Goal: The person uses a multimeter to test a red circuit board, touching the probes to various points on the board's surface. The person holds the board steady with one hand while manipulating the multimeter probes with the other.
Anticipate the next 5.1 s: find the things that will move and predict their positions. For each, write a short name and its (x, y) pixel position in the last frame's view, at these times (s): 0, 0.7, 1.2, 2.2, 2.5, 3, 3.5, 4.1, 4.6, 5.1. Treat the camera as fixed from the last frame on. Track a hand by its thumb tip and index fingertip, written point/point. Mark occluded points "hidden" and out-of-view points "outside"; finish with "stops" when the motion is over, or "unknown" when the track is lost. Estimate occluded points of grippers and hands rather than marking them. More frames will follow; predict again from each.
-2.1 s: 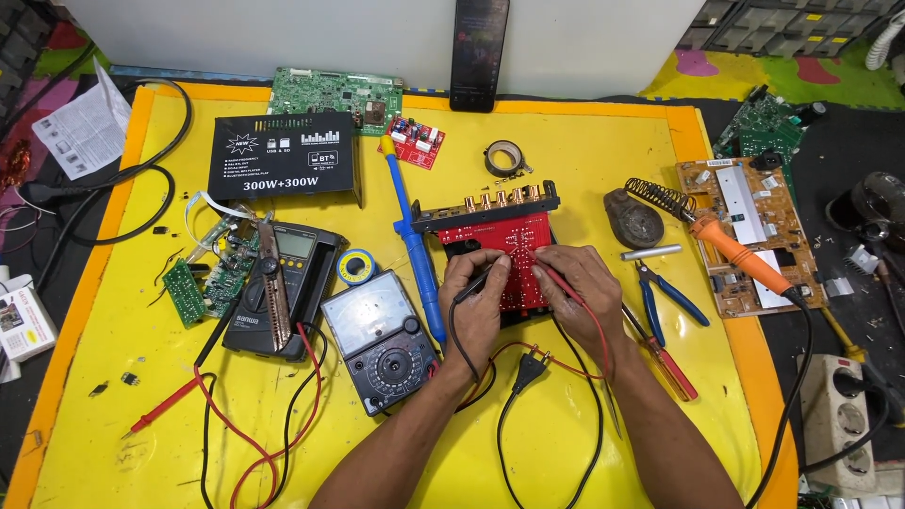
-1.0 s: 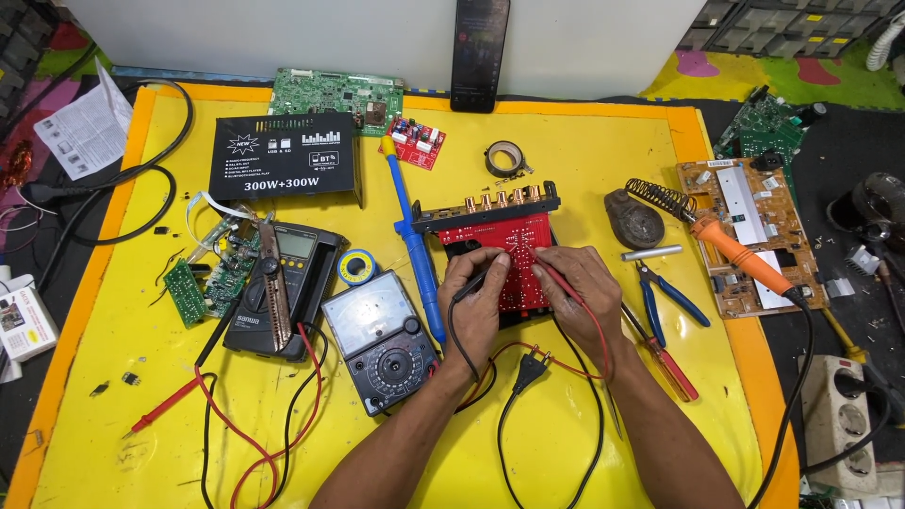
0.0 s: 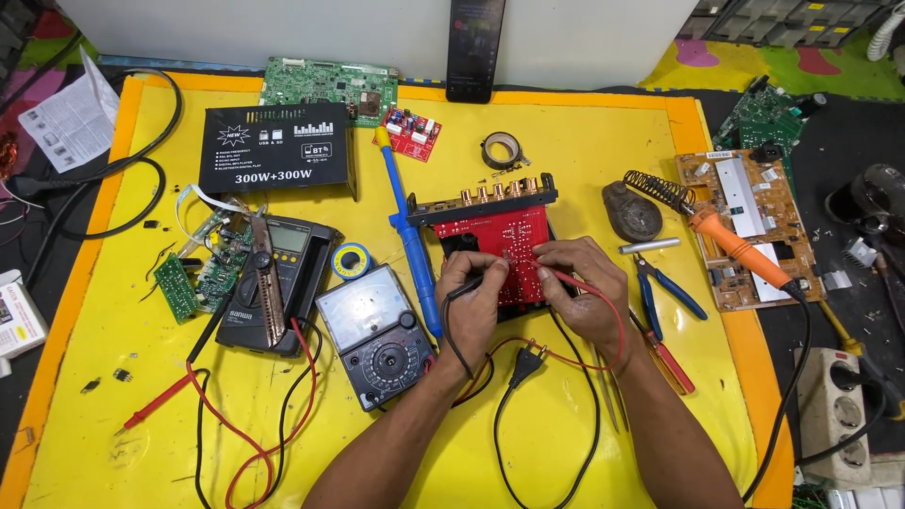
right hand: (537, 264)/(538, 259) (533, 266)/(532, 262) (533, 266)/(532, 262) (532, 272)/(531, 268) (533, 273)/(532, 269) (538, 265)/(534, 256) (529, 276)/(528, 272) stops

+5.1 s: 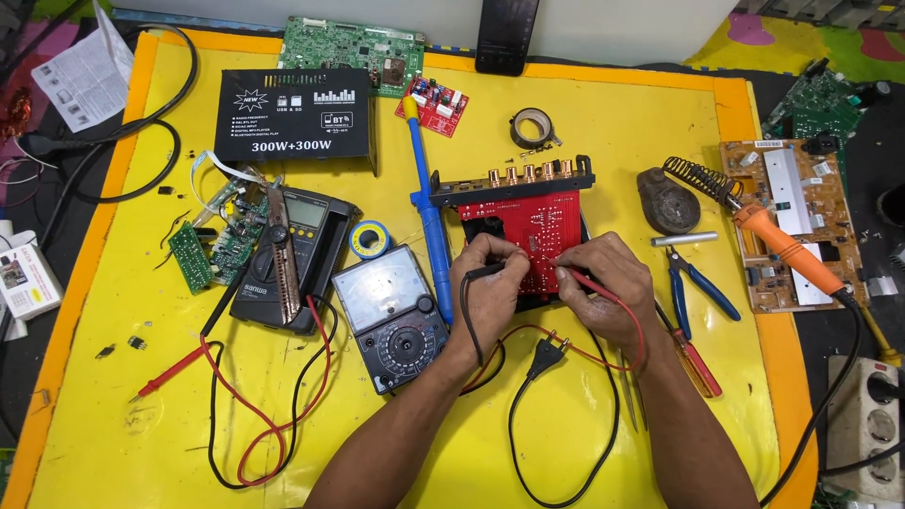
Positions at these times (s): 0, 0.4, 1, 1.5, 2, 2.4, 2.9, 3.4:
black multimeter probe: (488, 269) (501, 280) (525, 273) (495, 266) stops
left hand: (524, 259)/(524, 255) (527, 259)/(529, 257) (562, 268)/(562, 250) (526, 254)/(528, 243) (533, 257)/(536, 245) (532, 257)/(535, 244) (533, 257)/(536, 245) (530, 251)/(533, 237)

